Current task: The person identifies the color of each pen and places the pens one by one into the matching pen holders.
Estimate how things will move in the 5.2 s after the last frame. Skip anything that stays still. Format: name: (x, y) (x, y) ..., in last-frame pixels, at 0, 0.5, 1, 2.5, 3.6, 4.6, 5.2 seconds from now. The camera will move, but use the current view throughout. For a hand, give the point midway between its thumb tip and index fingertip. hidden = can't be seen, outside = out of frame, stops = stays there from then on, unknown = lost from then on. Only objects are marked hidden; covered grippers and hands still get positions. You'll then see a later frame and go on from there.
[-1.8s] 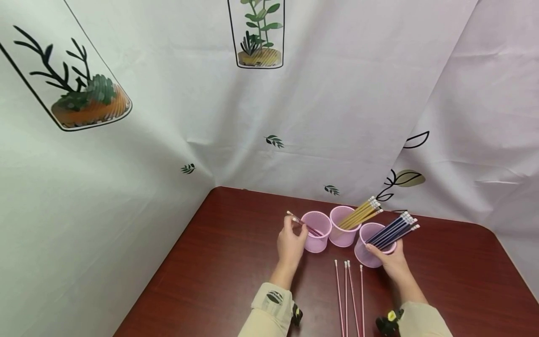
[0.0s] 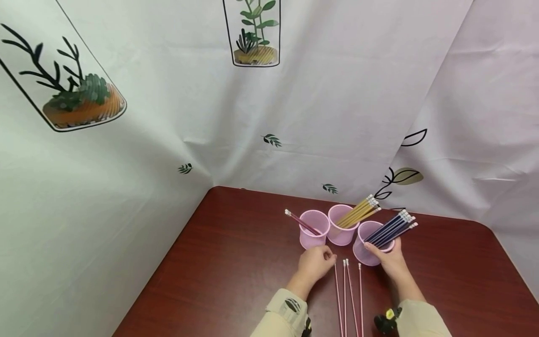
red pencil: (339, 298) (339, 298) (335, 298) (325, 250) (305, 215) (302, 225) (303, 223)
left hand: (331, 262) (334, 277) (331, 277) (324, 230) (295, 207) (293, 223) (292, 223)

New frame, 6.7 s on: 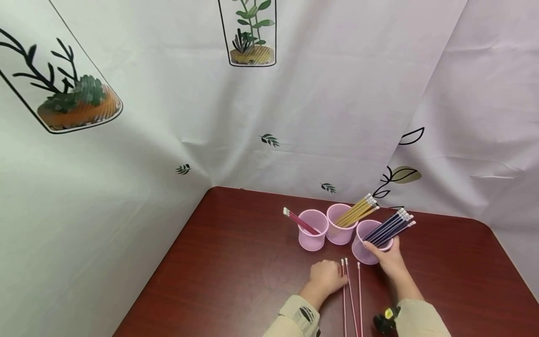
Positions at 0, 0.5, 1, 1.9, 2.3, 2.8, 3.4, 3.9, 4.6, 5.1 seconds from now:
red pencil: (344, 298) (341, 297) (341, 282) (328, 228) (306, 208) (298, 220) stops
left hand: (340, 282) (339, 282) (339, 263) (322, 213) (295, 197) (288, 215) (292, 225) (293, 227) (341, 271) (348, 283)

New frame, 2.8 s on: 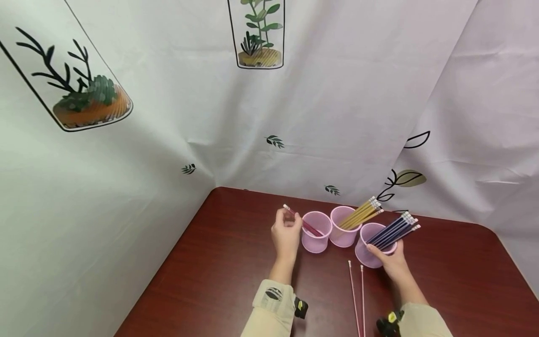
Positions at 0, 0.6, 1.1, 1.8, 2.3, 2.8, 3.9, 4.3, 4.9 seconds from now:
red pencil: (354, 300) (354, 300) (354, 300) (354, 300) (353, 299) (352, 297) (341, 244) (327, 225) (304, 212)
left hand: (292, 216) (296, 226) (297, 228) (344, 273) (351, 285) (348, 283) (333, 231) (317, 216) (289, 206)

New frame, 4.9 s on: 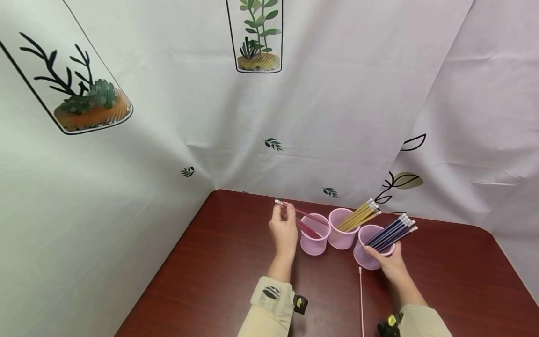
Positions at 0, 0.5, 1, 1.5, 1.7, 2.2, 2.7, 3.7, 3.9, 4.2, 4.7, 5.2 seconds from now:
red pencil: (302, 213) (300, 225) (304, 225) (303, 225) (303, 225) (303, 225) (303, 225) (303, 225) (303, 225) (303, 225) (303, 225) hidden
red pencil: (361, 304) (361, 304) (361, 304) (361, 304) (361, 304) (361, 304) (361, 304) (358, 303) (357, 302) (354, 294) (348, 265) (333, 231)
left hand: (288, 207) (285, 217) (292, 225) (295, 227) (296, 228) (313, 237) (358, 287) (355, 295) (355, 296) (353, 281) (346, 253) (331, 222)

